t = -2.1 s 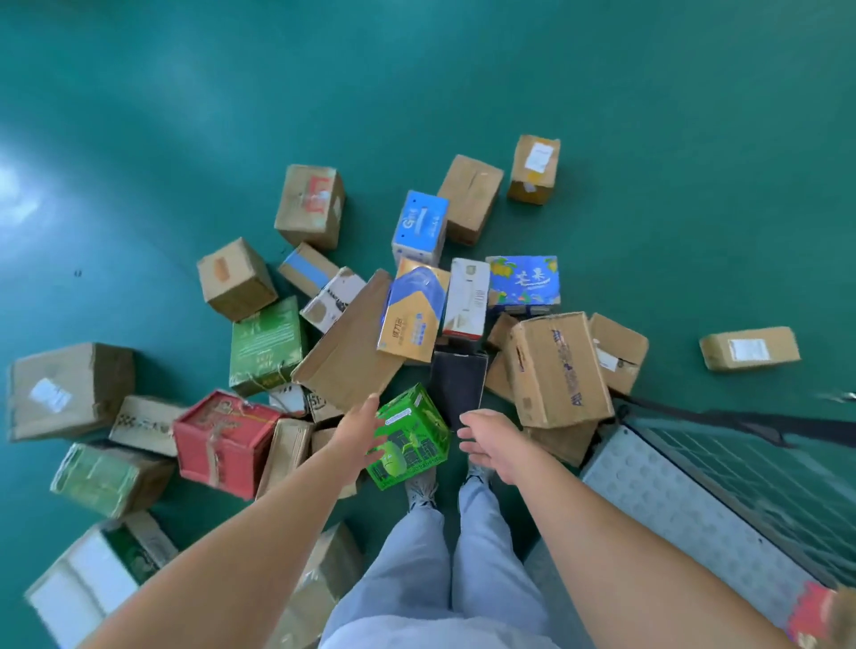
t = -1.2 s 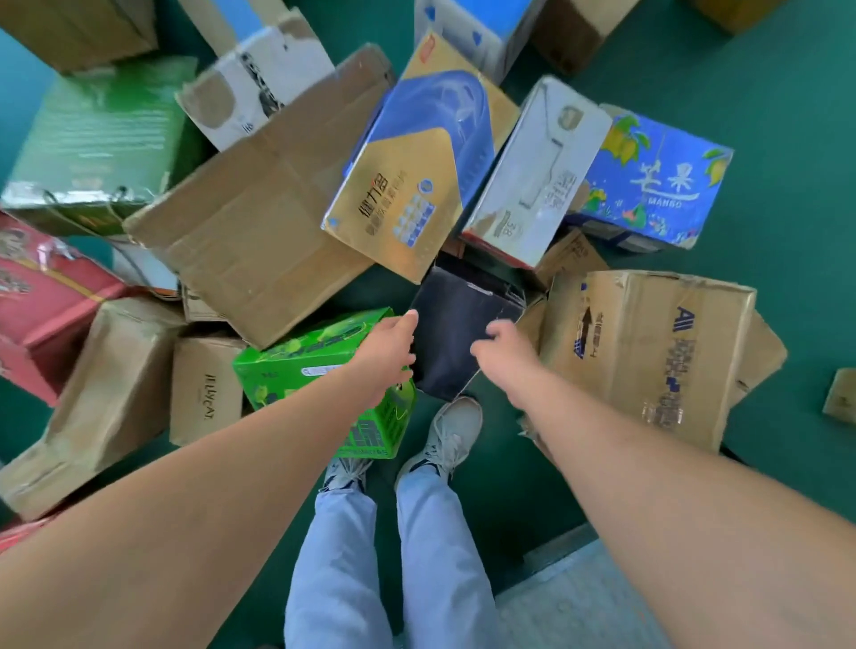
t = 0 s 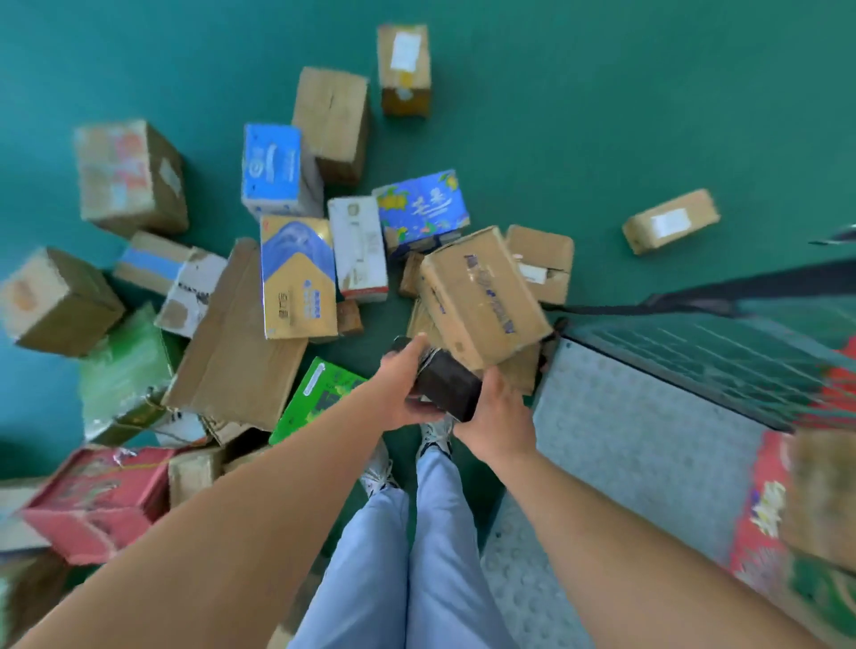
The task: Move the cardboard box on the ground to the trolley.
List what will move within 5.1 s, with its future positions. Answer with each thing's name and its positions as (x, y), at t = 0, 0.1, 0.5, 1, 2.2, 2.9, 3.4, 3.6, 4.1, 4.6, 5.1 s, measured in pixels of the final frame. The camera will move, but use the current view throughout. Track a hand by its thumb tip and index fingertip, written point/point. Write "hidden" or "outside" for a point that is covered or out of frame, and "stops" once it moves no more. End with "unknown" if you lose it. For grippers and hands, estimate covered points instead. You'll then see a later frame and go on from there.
slim black box: (441, 381) (462, 398) (639, 514) outside outside outside outside outside stops
left hand: (436, 337)/(429, 366) (479, 357)/(461, 385) (705, 578)/(652, 518) outside outside outside outside outside outside outside outside
right hand: (458, 423)/(483, 384) (490, 447)/(512, 406) (709, 622)/(700, 601) outside outside outside outside outside outside outside outside

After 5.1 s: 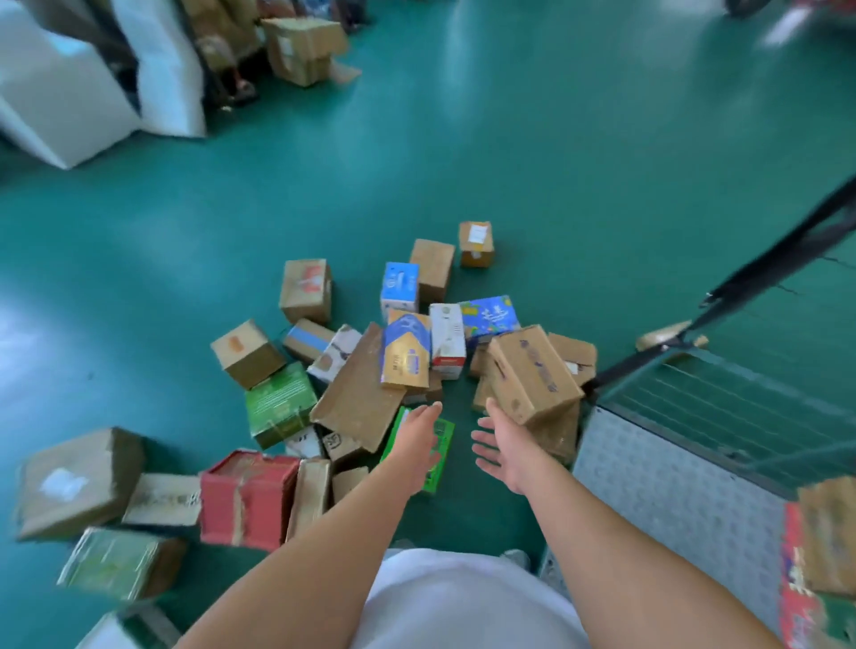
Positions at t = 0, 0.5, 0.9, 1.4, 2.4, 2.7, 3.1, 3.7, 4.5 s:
brown cardboard box with blue print: (534, 375) (534, 375) (534, 375) (534, 375) (536, 368) (533, 378) (530, 401) (646, 519) outside
left hand: (441, 405)/(436, 409) (328, 402)/(332, 408) (330, 380)/(332, 390) (438, 316)/(431, 328) (511, 340)/(498, 333) (513, 349)/(497, 343) (523, 354)/(507, 350) (661, 439)/(627, 424) outside
right hand: (485, 401)/(473, 424) (369, 382)/(370, 407) (367, 349)/(369, 373) (478, 317)/(473, 336) (541, 397)/(539, 412) (540, 405)/(543, 423) (572, 419)/(576, 447) (754, 592)/(741, 644) outside

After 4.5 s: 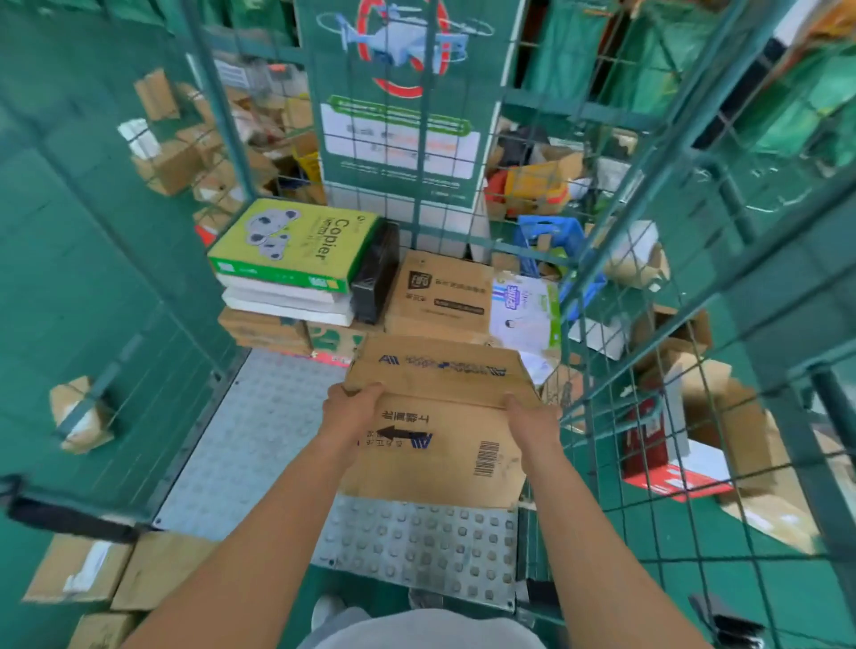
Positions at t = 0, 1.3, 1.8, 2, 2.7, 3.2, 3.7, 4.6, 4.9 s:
brown cardboard box with blue print: (436, 422) (534, 293) (525, 294) (538, 295) (546, 297) (540, 306) stops
left hand: (383, 378)/(356, 387) (502, 309)/(506, 320) (518, 278)/(502, 288) (524, 281)/(515, 298) (525, 311)/(512, 315) (462, 345)/(460, 356) (483, 523)/(477, 536) outside outside
right hand: (503, 389)/(541, 409) (525, 239)/(530, 211) (552, 301)/(572, 294) (564, 293)/(588, 282) (546, 306)/(555, 306) (480, 372)/(473, 382) (493, 609)/(470, 608) outside outside

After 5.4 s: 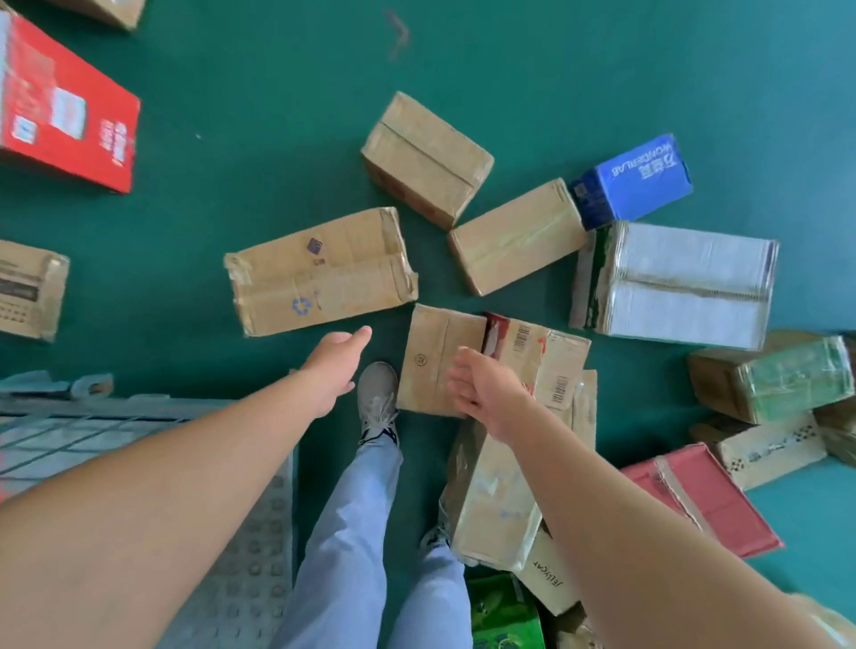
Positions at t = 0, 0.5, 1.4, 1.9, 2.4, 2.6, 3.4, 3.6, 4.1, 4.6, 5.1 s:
white and green carton: (679, 285) (679, 285) (684, 310) (795, 335) hidden hidden hidden hidden hidden hidden hidden
left hand: (364, 326)/(359, 337) (558, 280)/(540, 277) (649, 278)/(636, 255) outside/(779, 213) unknown
right hand: (459, 355)/(451, 367) (632, 335)/(620, 345) (663, 365)/(642, 370) outside unknown

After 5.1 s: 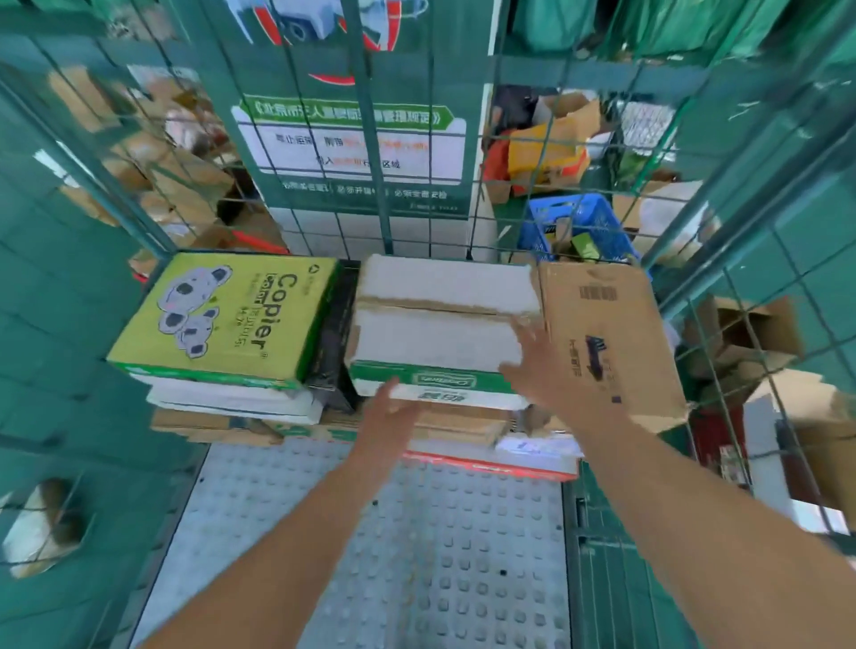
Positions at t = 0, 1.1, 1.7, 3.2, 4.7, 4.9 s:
left hand: (420, 399)/(400, 376) (368, 432)/(331, 407) outside unknown
right hand: (504, 364)/(512, 321) (445, 413)/(463, 366) outside outside outside outside

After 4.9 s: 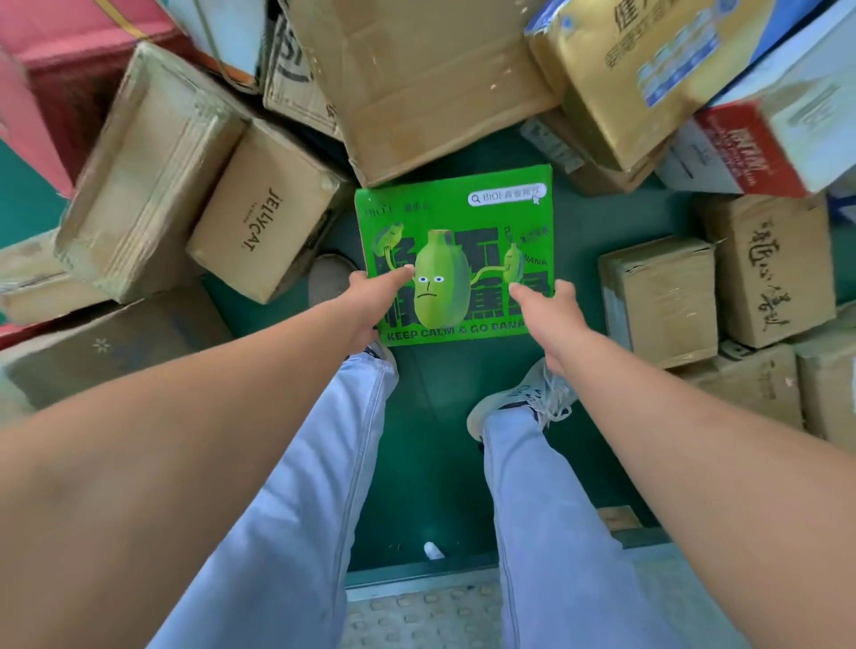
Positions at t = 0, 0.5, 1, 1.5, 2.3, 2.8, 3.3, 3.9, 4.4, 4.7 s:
green box with cartoon banana: (457, 254) (657, 366) hidden hidden hidden hidden hidden outside outside outside
left hand: (416, 266)/(369, 278) (481, 336)/(392, 295) unknown
right hand: (517, 282)/(560, 279) (771, 405)/(800, 387) unknown

